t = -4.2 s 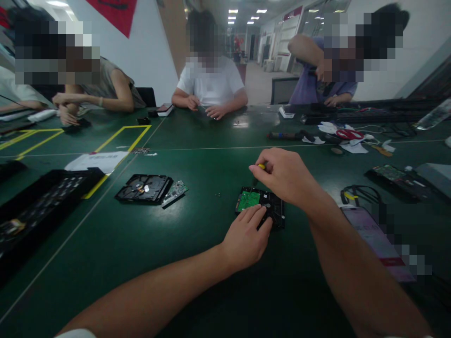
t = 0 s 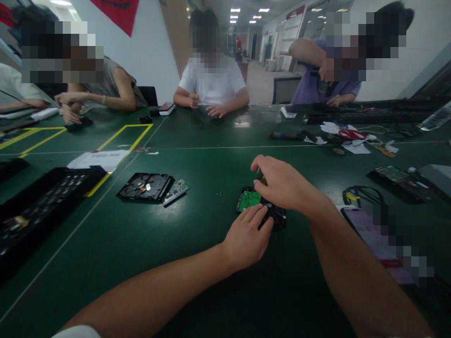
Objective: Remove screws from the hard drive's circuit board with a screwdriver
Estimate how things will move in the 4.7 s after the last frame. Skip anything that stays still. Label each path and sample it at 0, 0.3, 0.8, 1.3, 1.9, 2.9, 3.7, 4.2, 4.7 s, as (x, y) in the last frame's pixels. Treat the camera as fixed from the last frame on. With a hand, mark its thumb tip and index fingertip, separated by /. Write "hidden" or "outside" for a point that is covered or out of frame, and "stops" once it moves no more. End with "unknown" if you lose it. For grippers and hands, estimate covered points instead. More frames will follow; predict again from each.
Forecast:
right hand: (258, 179)/(254, 171) (257, 176)/(256, 167) (255, 176)/(255, 167) (256, 176)/(256, 165) (256, 177)/(254, 166) (254, 174)/(253, 164) (253, 160)/(244, 167) (253, 163)/(248, 172) (249, 166)/(243, 171)

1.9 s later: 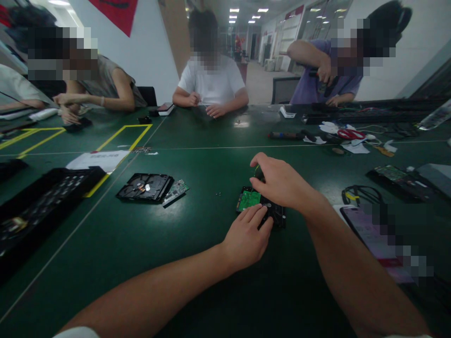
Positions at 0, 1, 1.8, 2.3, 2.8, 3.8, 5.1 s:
right hand: (255, 177)/(253, 166) (254, 174)/(252, 164) (252, 160)/(243, 167) (252, 163)/(247, 172) (248, 166)/(242, 171) (257, 159)/(250, 167) (257, 161)/(250, 167)

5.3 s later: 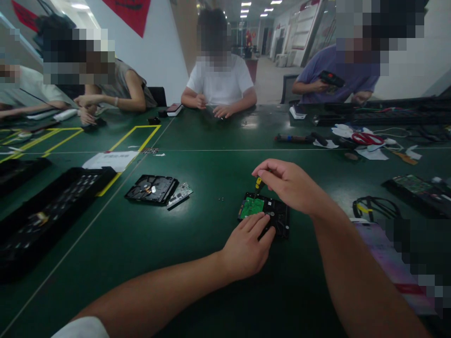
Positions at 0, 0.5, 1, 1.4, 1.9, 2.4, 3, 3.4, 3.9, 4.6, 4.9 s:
yellow and black screwdriver: (259, 183) (258, 178) (255, 178) (255, 182) (255, 183) (258, 182) (255, 181) (259, 181) (261, 180) (260, 175) (261, 174)
right hand: (259, 170)/(253, 175) (260, 166)/(253, 171) (259, 170)/(252, 173) (258, 174)/(256, 175) (258, 175)/(257, 177) (261, 180)/(258, 175) (259, 180)/(258, 176) (263, 179)/(261, 177) (267, 176)/(264, 175) (267, 172)/(262, 172) (267, 172)/(262, 172)

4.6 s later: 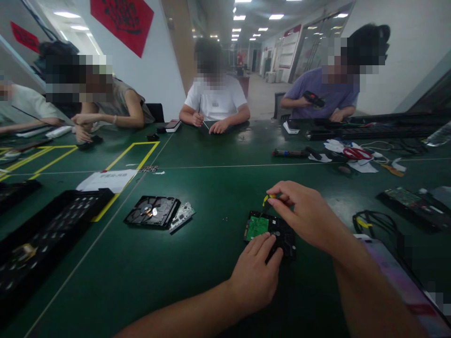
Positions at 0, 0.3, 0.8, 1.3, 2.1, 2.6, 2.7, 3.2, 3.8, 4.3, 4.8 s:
right hand: (274, 197)/(269, 197) (274, 197)/(269, 197) (270, 197)/(263, 192) (264, 201)/(261, 197) (265, 196)/(265, 192) (263, 203)/(262, 196) (263, 205)/(261, 198) (265, 204)/(264, 199) (271, 205)/(262, 196) (269, 200)/(270, 197) (267, 198)/(268, 195)

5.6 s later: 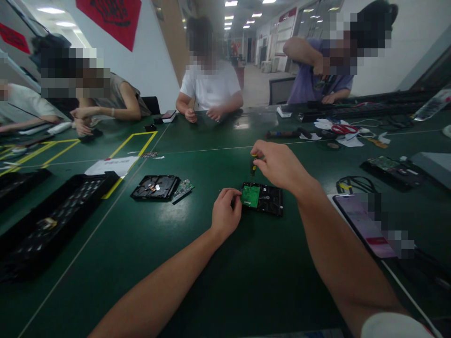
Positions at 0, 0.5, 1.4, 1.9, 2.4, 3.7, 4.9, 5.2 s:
right hand: (258, 161)/(253, 157) (255, 158)/(253, 157) (252, 159)/(254, 159) (254, 169)/(250, 167) (256, 171)/(249, 165) (254, 169)/(251, 166) (252, 170)/(252, 164) (250, 170)/(252, 165)

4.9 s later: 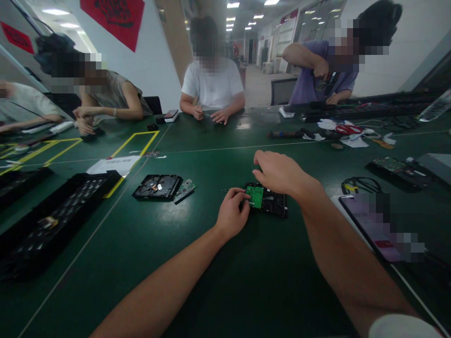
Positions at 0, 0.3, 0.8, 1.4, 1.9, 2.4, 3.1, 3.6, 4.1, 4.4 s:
right hand: (257, 170)/(257, 164) (255, 171)/(256, 165) (255, 172)/(254, 162) (250, 174)/(250, 167) (249, 163)/(253, 165) (251, 156)/(249, 168) (252, 154)/(249, 163) (248, 157)/(250, 162) (252, 154)/(249, 162) (252, 156)/(245, 157)

